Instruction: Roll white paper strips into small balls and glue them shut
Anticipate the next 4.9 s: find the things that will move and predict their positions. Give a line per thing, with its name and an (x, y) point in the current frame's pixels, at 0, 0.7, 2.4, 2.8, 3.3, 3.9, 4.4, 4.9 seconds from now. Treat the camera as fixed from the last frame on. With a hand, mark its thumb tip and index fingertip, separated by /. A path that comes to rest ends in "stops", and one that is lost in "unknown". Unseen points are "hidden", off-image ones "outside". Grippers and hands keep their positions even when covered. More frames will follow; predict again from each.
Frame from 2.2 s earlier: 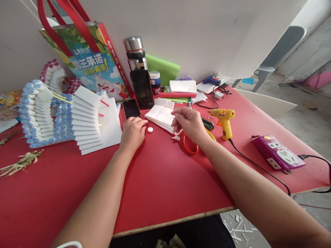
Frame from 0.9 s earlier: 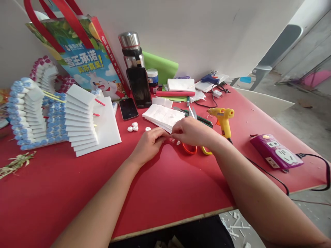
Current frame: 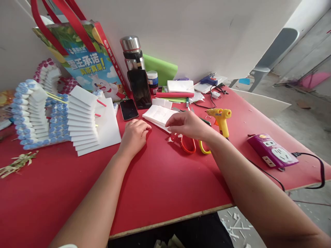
left hand: (147, 129)/(151, 131) (158, 131)/(162, 133) (159, 131)/(163, 132) (156, 131)/(160, 132) (157, 130)/(158, 130) (158, 131)/(161, 127) (158, 132)/(162, 131) (157, 132)/(163, 131)
right hand: (170, 130)/(168, 129) (170, 139)/(165, 142) unknown

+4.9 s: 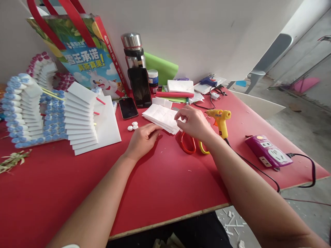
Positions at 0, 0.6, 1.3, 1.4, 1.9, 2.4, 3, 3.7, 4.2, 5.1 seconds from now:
white paper strip: (162, 116) (162, 116) (162, 115) (164, 114) (174, 121) (174, 126) (174, 137) (176, 140) (177, 141) (175, 137)
left hand: (158, 132)/(163, 131) (158, 131)/(164, 131) (159, 131)/(163, 131) (158, 129)/(162, 127) (153, 119)/(153, 111) (157, 125)/(158, 120) (159, 126)/(161, 122) (151, 125)/(159, 124) (158, 125)/(163, 125) (152, 127)/(163, 122)
right hand: (183, 121)/(177, 120) (175, 129)/(172, 123) (178, 122)/(176, 125) (179, 116)/(177, 118) (186, 106)/(189, 112) (184, 105)/(186, 116) (169, 129)/(168, 126) (174, 124)/(169, 125) (177, 127)/(166, 128) (177, 126)/(167, 127)

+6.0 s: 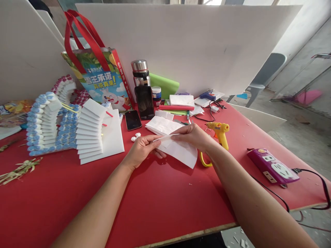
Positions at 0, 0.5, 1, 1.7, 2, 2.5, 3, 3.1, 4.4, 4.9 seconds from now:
white paper strip: (179, 149) (180, 147) (181, 151) (183, 159) (183, 158) (181, 157) (186, 162) (186, 162) (189, 160) (191, 164)
left hand: (162, 141)/(167, 136) (157, 141)/(163, 137) (162, 143)/(166, 137) (167, 147)/(169, 140) (167, 146)/(169, 143) (160, 145)/(166, 141) (166, 148)/(166, 146) (167, 147)/(165, 146) (162, 139)/(165, 134) (166, 144)/(163, 153)
right hand: (172, 138)/(169, 139) (177, 138)/(171, 136) (179, 132)/(171, 132) (171, 148)/(169, 148) (171, 147)/(170, 148) (173, 143)/(168, 144) (161, 143)/(163, 159) (161, 144)/(164, 159) (168, 142)/(170, 146) (168, 147)/(174, 152)

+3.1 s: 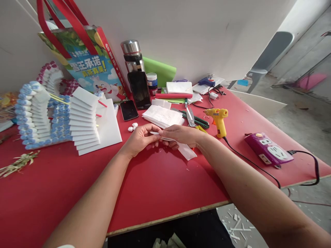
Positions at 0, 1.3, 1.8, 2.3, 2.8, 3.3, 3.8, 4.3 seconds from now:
white paper strip: (183, 149) (186, 147) (188, 150) (189, 150) (185, 148) (183, 147) (174, 150) (168, 149)
left hand: (163, 135)/(162, 134) (158, 127)/(161, 123) (162, 132)/(160, 141) (163, 138)/(159, 143) (159, 128)/(163, 139) (159, 129)/(158, 138) (163, 129)/(160, 137) (158, 131)/(158, 131)
right hand: (157, 132)/(161, 146) (164, 130)/(167, 134) (165, 135)/(171, 140) (167, 137)/(172, 139) (164, 132)/(171, 137) (165, 132)/(166, 134) (166, 130)/(169, 134) (164, 128)/(167, 133)

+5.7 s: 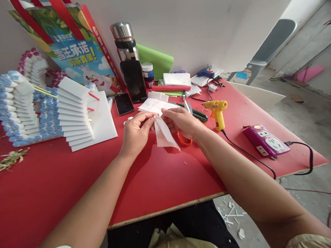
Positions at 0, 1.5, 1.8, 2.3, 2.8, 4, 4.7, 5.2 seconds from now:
white paper strip: (164, 134) (157, 121) (169, 133) (170, 132) (170, 132) (171, 132) (168, 135) (172, 132)
right hand: (159, 110)/(162, 120) (158, 121)/(163, 123) (156, 119)/(160, 122) (160, 120)/(163, 124) (161, 121)/(162, 123) (157, 117)/(157, 120) (157, 117)/(160, 122) (159, 119)/(162, 123)

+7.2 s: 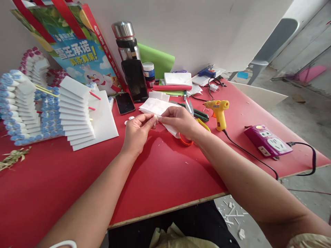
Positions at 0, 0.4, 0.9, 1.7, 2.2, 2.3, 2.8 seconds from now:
white paper strip: (170, 129) (166, 133) (176, 130) (170, 133) (167, 125) stops
right hand: (157, 120)/(163, 122) (159, 118)/(162, 123) (163, 121)/(166, 124) (162, 123)/(165, 126) (166, 104)/(163, 119) (163, 110)/(159, 122) (158, 119)/(164, 125)

